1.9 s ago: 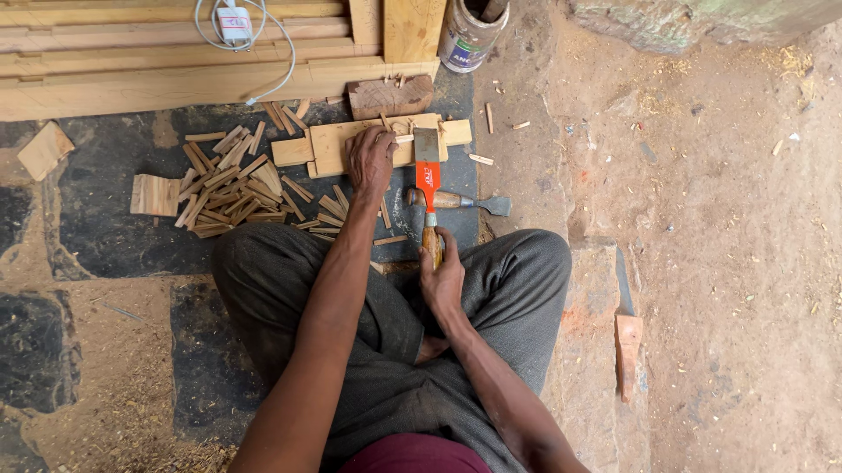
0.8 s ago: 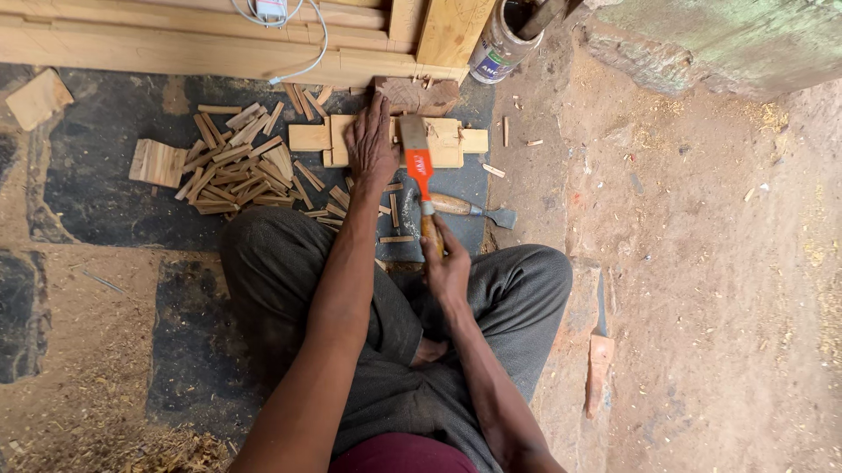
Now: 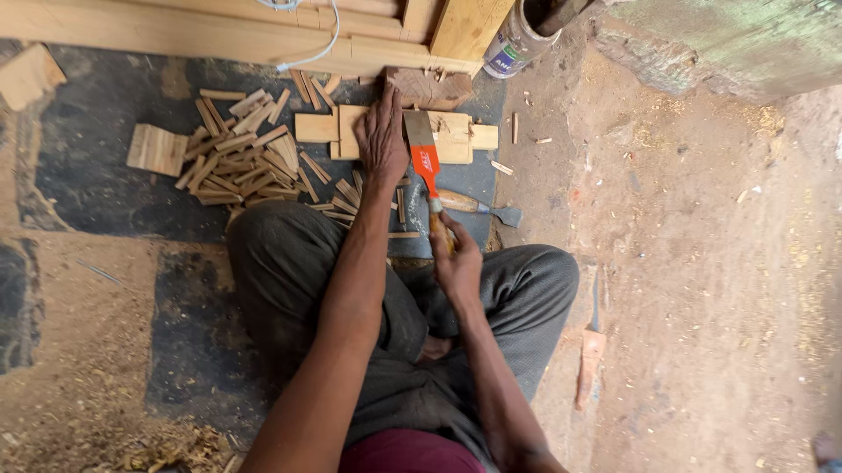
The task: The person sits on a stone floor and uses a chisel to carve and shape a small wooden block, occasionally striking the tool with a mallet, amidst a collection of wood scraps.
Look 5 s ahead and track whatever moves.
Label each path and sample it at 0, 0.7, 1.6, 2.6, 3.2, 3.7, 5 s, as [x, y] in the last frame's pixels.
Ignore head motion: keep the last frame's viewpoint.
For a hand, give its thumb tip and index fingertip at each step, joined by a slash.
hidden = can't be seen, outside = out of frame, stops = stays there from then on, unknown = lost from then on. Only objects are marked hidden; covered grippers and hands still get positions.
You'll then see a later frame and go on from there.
small brown wooden peg: hidden hidden hidden [431, 127] [496, 143] [505, 138] [505, 138]
left hand: [394, 126]/[395, 80] [392, 125]/[390, 79] [386, 128]/[387, 78] [408, 88]/[417, 100] [494, 144]/[479, 138] [369, 158]/[357, 144] [379, 192]/[369, 188]
right hand: [436, 239]/[443, 222] [437, 240]/[446, 226] [425, 232]/[436, 215] [405, 227]/[429, 212] [390, 224]/[418, 205] [395, 219]/[427, 203] [405, 221]/[427, 206]

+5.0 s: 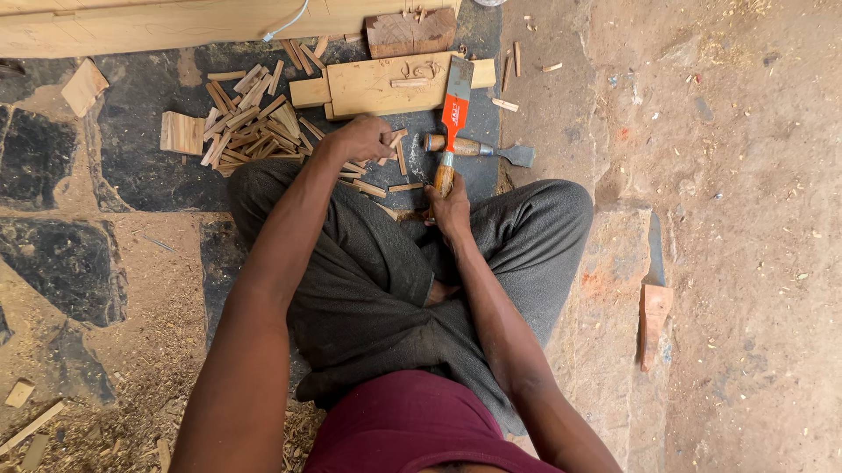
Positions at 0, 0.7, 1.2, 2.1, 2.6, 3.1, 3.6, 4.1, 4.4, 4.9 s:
wide orange chisel with wooden handle: [451, 131] [452, 135] [453, 138] [471, 147] [448, 152] [450, 147] [445, 155] [433, 133] [441, 153] [454, 140]
small brown wooden peg: [392, 145] [403, 115] [399, 73] [408, 77] [417, 74] stops
left hand: [397, 157]/[388, 154] [406, 113]/[409, 97] [393, 60]/[399, 56] [420, 97]/[381, 37] [420, 101]/[393, 42] [422, 102]/[398, 43] [403, 96]/[391, 41] [394, 94]/[389, 40] [397, 99]/[390, 40] [422, 102]/[395, 46]
right hand: [423, 181]/[446, 164] [425, 183]/[448, 167] [426, 186]/[447, 171] [456, 206]/[479, 180] [459, 203]/[470, 183] [460, 198]/[469, 182] [459, 206]/[466, 189] [443, 174]/[452, 155] [454, 201]/[459, 192] [461, 194]/[470, 168]

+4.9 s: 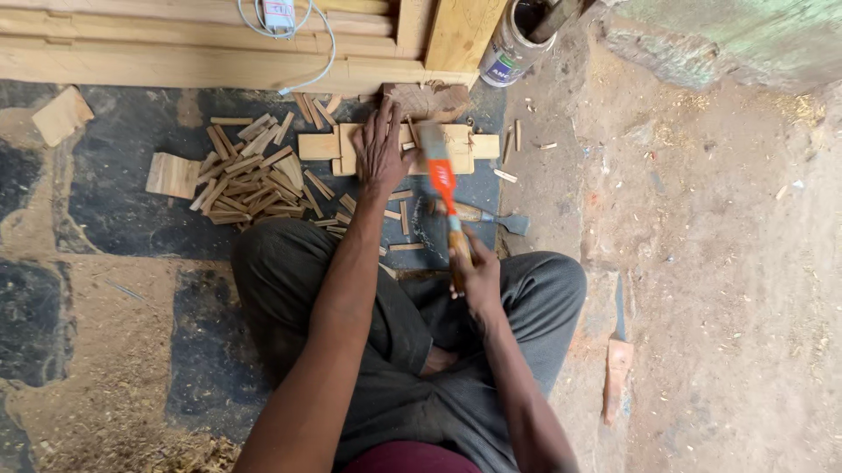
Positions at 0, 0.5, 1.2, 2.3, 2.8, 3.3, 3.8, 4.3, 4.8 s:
wide orange chisel with wooden handle: [447, 196] [464, 202] [440, 190] [434, 203] [421, 183] [454, 182] [444, 190] [431, 194] [438, 185]
small brown wooden peg: [412, 131] [408, 126] hidden [412, 125] [412, 128] [411, 131] [420, 139] [478, 123] [493, 129]
left hand: [415, 155]/[395, 101] [420, 147]/[413, 126] [413, 149]/[386, 95] [410, 150]/[390, 98] [388, 137]/[385, 85] [416, 145]/[400, 100] [411, 102]/[416, 115] [473, 131]/[462, 129] [375, 164]/[366, 153]
right hand: [451, 249]/[460, 224] [456, 246]/[469, 227] [440, 254]/[455, 226] [442, 254]/[449, 234] [425, 234]/[432, 218] [450, 240]/[465, 219] [432, 234]/[453, 214] [414, 233]/[437, 213] [414, 224]/[445, 207]

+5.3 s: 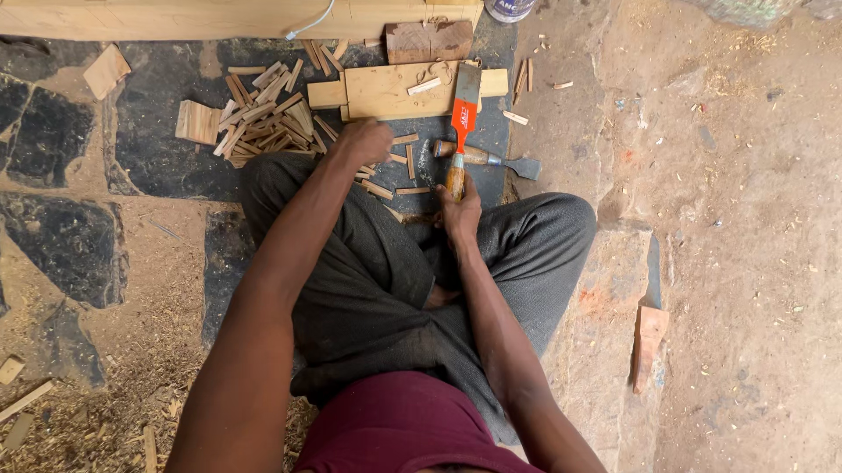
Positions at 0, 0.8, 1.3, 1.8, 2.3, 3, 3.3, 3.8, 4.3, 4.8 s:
wide orange chisel with wooden handle: [460, 135] [459, 135] [458, 137] [460, 137] [458, 141] [459, 165] [458, 165] [463, 172] [476, 163] [474, 163]
small tan wooden peg: [412, 191] [412, 191] [412, 191] [435, 176] [403, 66] [412, 70] stops
left hand: [389, 162]/[375, 158] [388, 165]/[374, 151] [386, 210]/[380, 200] [421, 188]/[424, 184] [404, 70]/[407, 56] [427, 104]/[427, 94] [429, 104]/[429, 92] [433, 104]/[430, 91] [434, 99]/[438, 76] [436, 106]/[427, 79]
right hand: [438, 184]/[461, 165] [435, 184]/[459, 166] [435, 186]/[457, 168] [437, 186]/[455, 170] [437, 188]/[455, 171] [447, 222]/[473, 198] [450, 223]/[474, 197] [457, 232]/[477, 209] [463, 221]/[480, 199] [461, 219]/[481, 200]

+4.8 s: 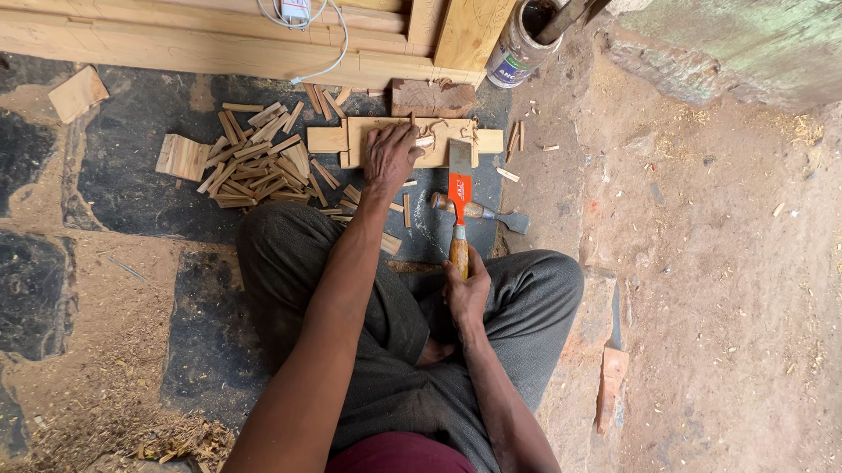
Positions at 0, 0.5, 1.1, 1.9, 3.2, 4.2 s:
wide orange chisel with wooden handle: [459, 208] [449, 200] [438, 211] [436, 203] [464, 199] [463, 196]
left hand: [423, 149]/[416, 123] [418, 150]/[393, 94] [419, 153]/[400, 96] [417, 152]/[399, 101] [422, 153]/[407, 105] [418, 151]/[405, 107]
right hand: [445, 263]/[465, 243] [441, 262]/[465, 233] [442, 264]/[455, 241] [438, 258]/[450, 239] [452, 249]/[467, 229] [450, 241]/[468, 224]

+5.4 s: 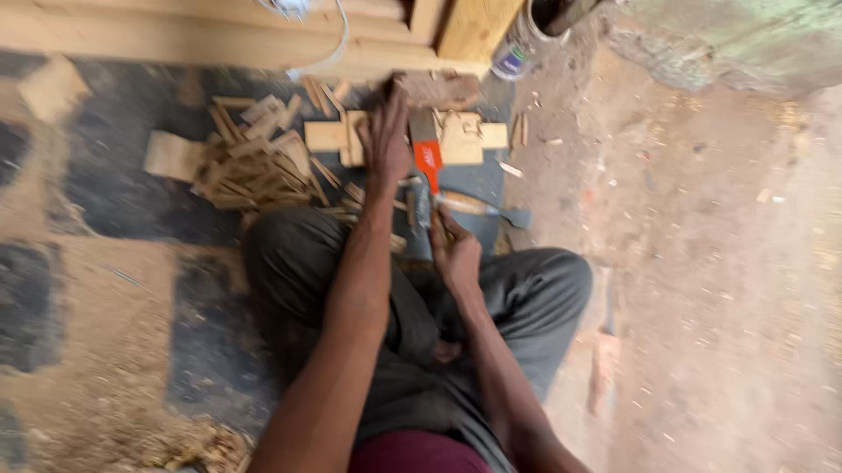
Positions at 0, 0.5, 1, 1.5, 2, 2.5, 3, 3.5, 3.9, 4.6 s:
wide orange chisel with wooden handle: [432, 177] [442, 200] [436, 200] [435, 203] [430, 179] [425, 173] [428, 170] [418, 178] [418, 179] [447, 187]
small tan wooden peg: hidden [417, 120] [413, 120] [412, 120] hidden hidden hidden [379, 112] [377, 111] hidden
left hand: [401, 145]/[401, 90] [403, 141]/[401, 87] [397, 142]/[395, 85] [398, 139]/[395, 85] [396, 143]/[395, 87] [397, 137]/[392, 86] [406, 133]/[374, 70] [384, 130]/[376, 96] [387, 131]/[375, 114] [399, 133]/[379, 84]
right hand: [435, 227]/[445, 210] [453, 259]/[461, 239] [447, 261]/[454, 241] [444, 250]/[451, 231] [441, 235]/[446, 217] [435, 231]/[442, 215] [419, 227]/[435, 207] [402, 230]/[418, 217] [399, 228]/[419, 214] [433, 244]/[451, 223]

